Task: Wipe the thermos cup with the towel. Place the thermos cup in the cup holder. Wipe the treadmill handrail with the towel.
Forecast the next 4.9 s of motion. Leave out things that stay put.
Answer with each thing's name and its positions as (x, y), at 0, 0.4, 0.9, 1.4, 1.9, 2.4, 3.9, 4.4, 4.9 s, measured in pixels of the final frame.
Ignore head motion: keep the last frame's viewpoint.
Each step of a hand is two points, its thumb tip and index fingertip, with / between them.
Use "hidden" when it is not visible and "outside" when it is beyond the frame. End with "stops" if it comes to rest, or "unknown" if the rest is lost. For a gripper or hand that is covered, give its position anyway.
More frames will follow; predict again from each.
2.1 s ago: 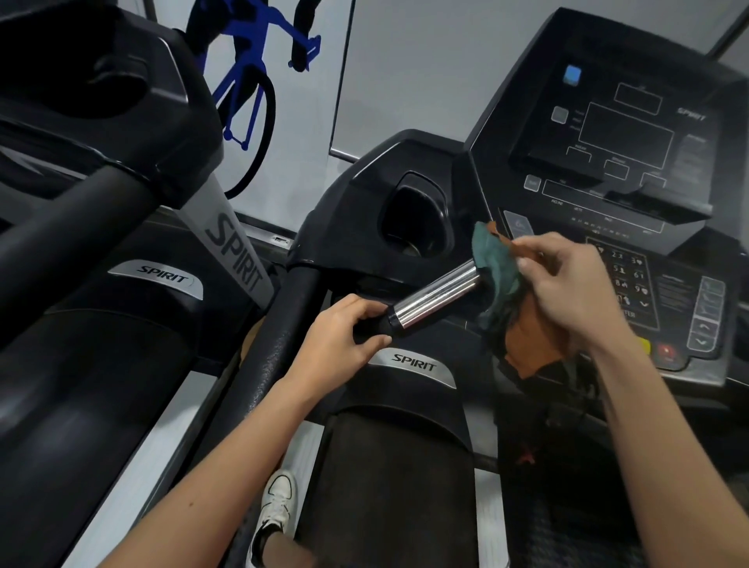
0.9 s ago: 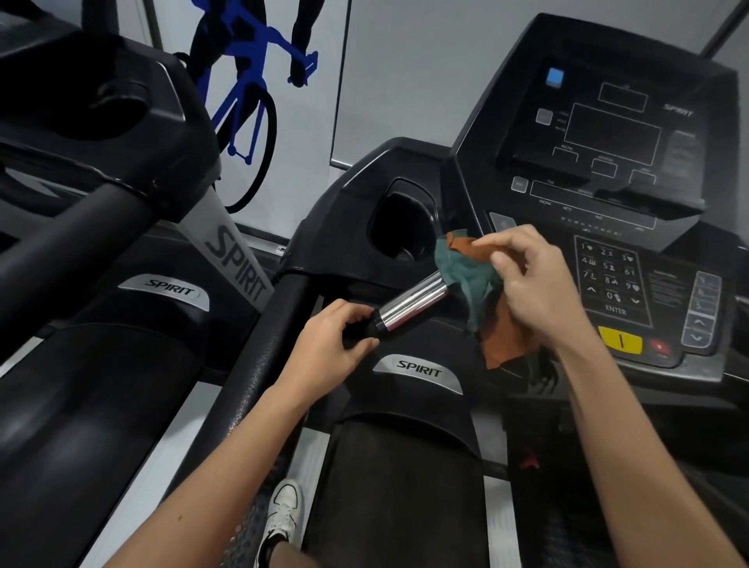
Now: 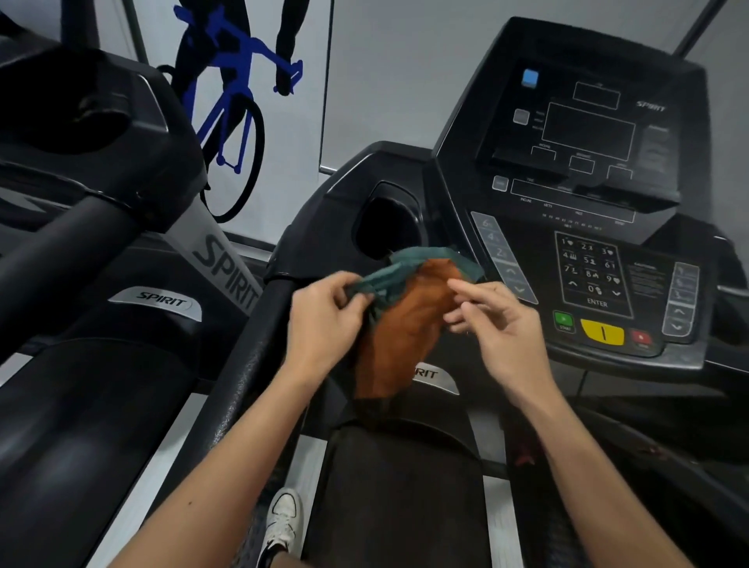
orange and green towel: (404, 314) (432, 283) (366, 321) (367, 320) (356, 330) (350, 331) (283, 361) (266, 389) (281, 388)
left hand: (370, 289)/(365, 282) (450, 311)/(439, 238) (364, 355)/(370, 294) (366, 354)/(364, 316) (341, 365)/(345, 340) (365, 344)/(365, 274) (240, 327)/(248, 314) (251, 337)/(256, 311) (252, 336)/(257, 312)
right hand: (460, 301)/(449, 272) (471, 255)/(447, 248) (471, 259)/(459, 248) (469, 260)/(458, 250) (470, 258)/(459, 246) (467, 283)/(493, 272) (289, 330)/(310, 310) (268, 373)/(271, 352) (270, 379)/(284, 350)

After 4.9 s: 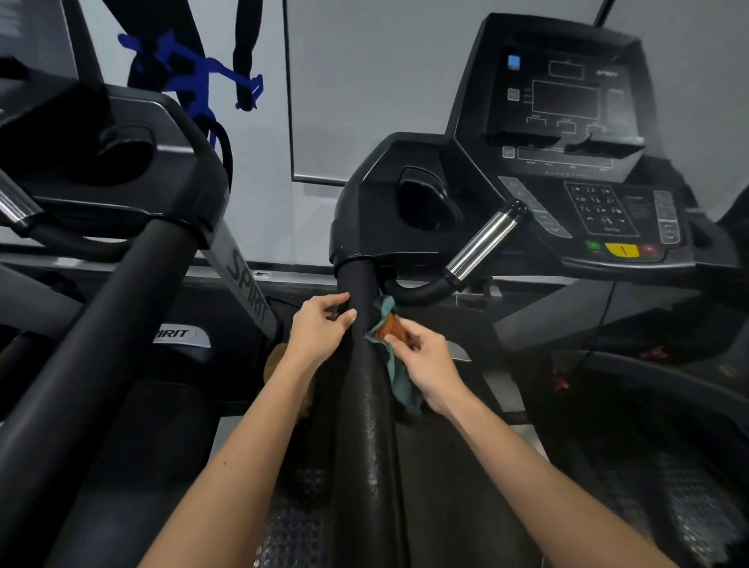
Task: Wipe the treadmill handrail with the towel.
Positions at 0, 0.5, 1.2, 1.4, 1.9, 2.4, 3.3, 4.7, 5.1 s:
orange and green towel: (393, 345) (386, 307) (383, 287) (394, 321) (385, 285) (381, 278) (376, 291) (378, 274) (378, 297)
right hand: (385, 338)/(384, 315) (383, 312)/(379, 295) (379, 284)/(366, 269) (399, 319)/(379, 305) (394, 296)/(375, 281) (384, 287)/(367, 275) (380, 290)/(367, 276) (381, 278)/(368, 268) (386, 299)/(368, 287)

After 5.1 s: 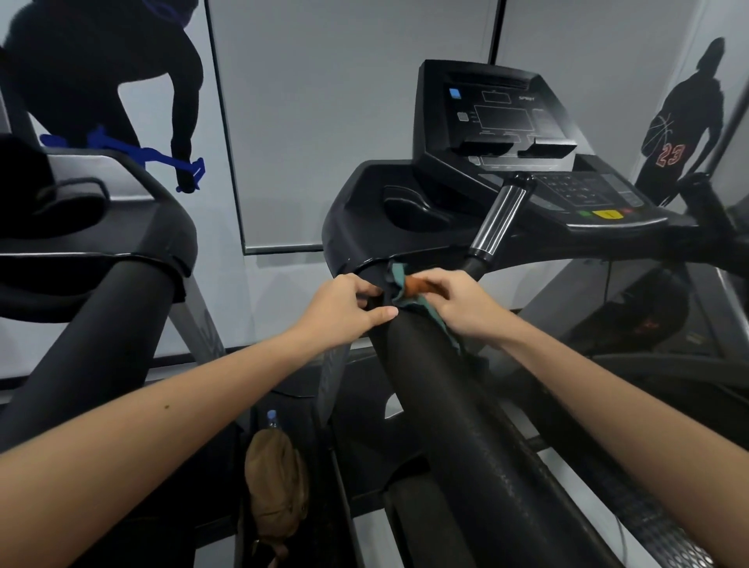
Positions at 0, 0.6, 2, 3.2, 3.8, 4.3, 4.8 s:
orange and green towel: (412, 292) (443, 311) (408, 308) (394, 295) (394, 269) (445, 321) (453, 321)
left hand: (396, 306)/(381, 284) (396, 307)/(382, 285) (395, 344)/(385, 310) (395, 342)/(381, 308) (395, 342)/(372, 299) stops
right hand: (422, 291)/(398, 284) (429, 326)/(415, 322) (418, 311)/(397, 302) (394, 302)/(386, 295) (397, 270)/(385, 266) (452, 333)/(424, 311) (447, 339)/(430, 325)

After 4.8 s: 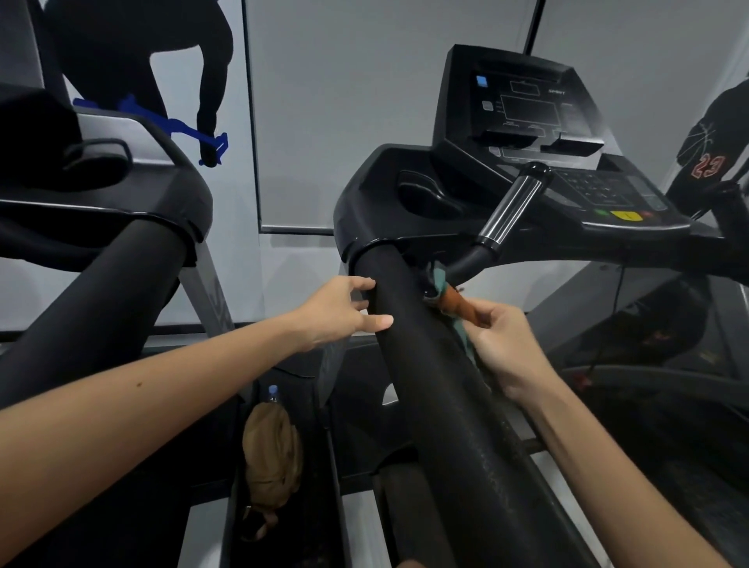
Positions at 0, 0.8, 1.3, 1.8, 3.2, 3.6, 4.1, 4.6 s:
orange and green towel: (452, 305) (437, 292) (403, 285) (377, 282) (388, 302) (391, 254) (386, 247) (353, 279)
left hand: (390, 321)/(374, 280) (391, 317)/(375, 277) (367, 286)/(370, 271) (338, 270)/(320, 251) (393, 304)/(405, 311) (400, 251)/(403, 248) (379, 255)/(395, 247) (359, 276)/(368, 273)
right hand: (444, 322)/(429, 306) (436, 305)/(420, 295) (427, 298)/(397, 259) (429, 282)/(419, 265) (424, 298)/(409, 291) (414, 288)/(409, 278) stops

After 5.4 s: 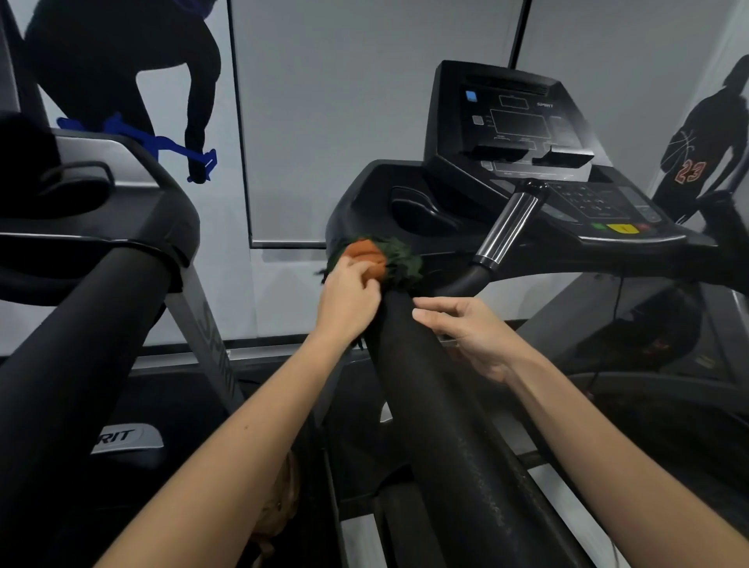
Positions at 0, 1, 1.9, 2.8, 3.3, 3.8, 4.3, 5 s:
orange and green towel: (374, 262) (392, 323) (388, 352) (387, 336) (419, 328) (387, 303) (392, 303) (416, 334)
left hand: (367, 275)/(386, 266) (403, 338)/(406, 311) (388, 365)/(399, 344) (389, 344)/(398, 327) (423, 294)/(432, 301) (366, 327)/(371, 303) (373, 335)/(371, 302) (402, 371)/(393, 307)
right hand: (410, 311)/(405, 299) (417, 319)/(402, 314) (413, 314)/(403, 305) (412, 313)/(402, 307) (472, 293)/(450, 284) (404, 309)/(388, 293) (413, 301)/(388, 294) (442, 343)/(420, 315)

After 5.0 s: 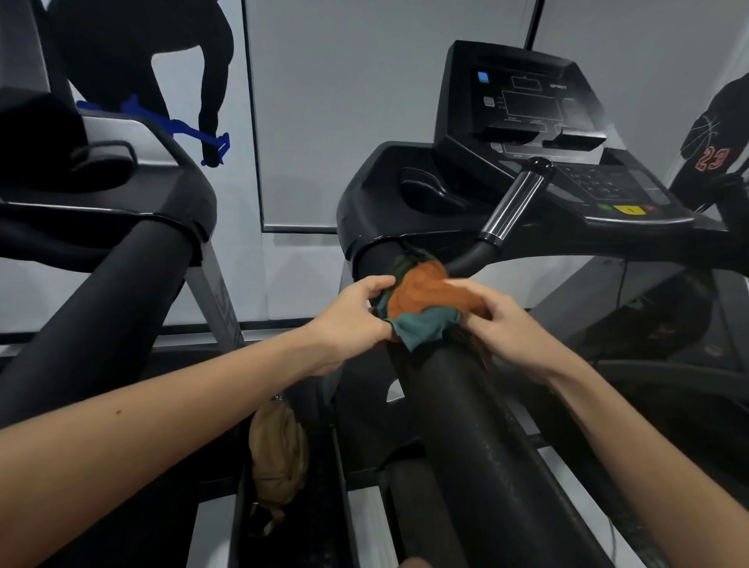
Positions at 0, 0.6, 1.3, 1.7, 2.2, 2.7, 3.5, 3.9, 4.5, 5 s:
orange and green towel: (421, 302) (478, 325) (441, 352) (484, 342) (424, 316) (475, 367) (459, 343) (522, 382) (503, 365) (419, 318)
left hand: (407, 336)/(400, 278) (418, 341)/(407, 296) (409, 353)/(415, 305) (422, 354)/(402, 303) (430, 373)/(412, 313) (426, 378)/(411, 308) (447, 397)/(425, 335) (448, 404)/(413, 325) (447, 408)/(411, 324) (457, 413)/(418, 333)
right hand: (445, 311)/(425, 284) (473, 355)/(460, 335) (462, 373)/(439, 324) (478, 367)/(473, 367) (419, 315)/(407, 281) (478, 379)/(463, 368) (450, 347)/(435, 333) (503, 399)/(491, 387) (482, 388)/(468, 372) (418, 297)/(403, 285)

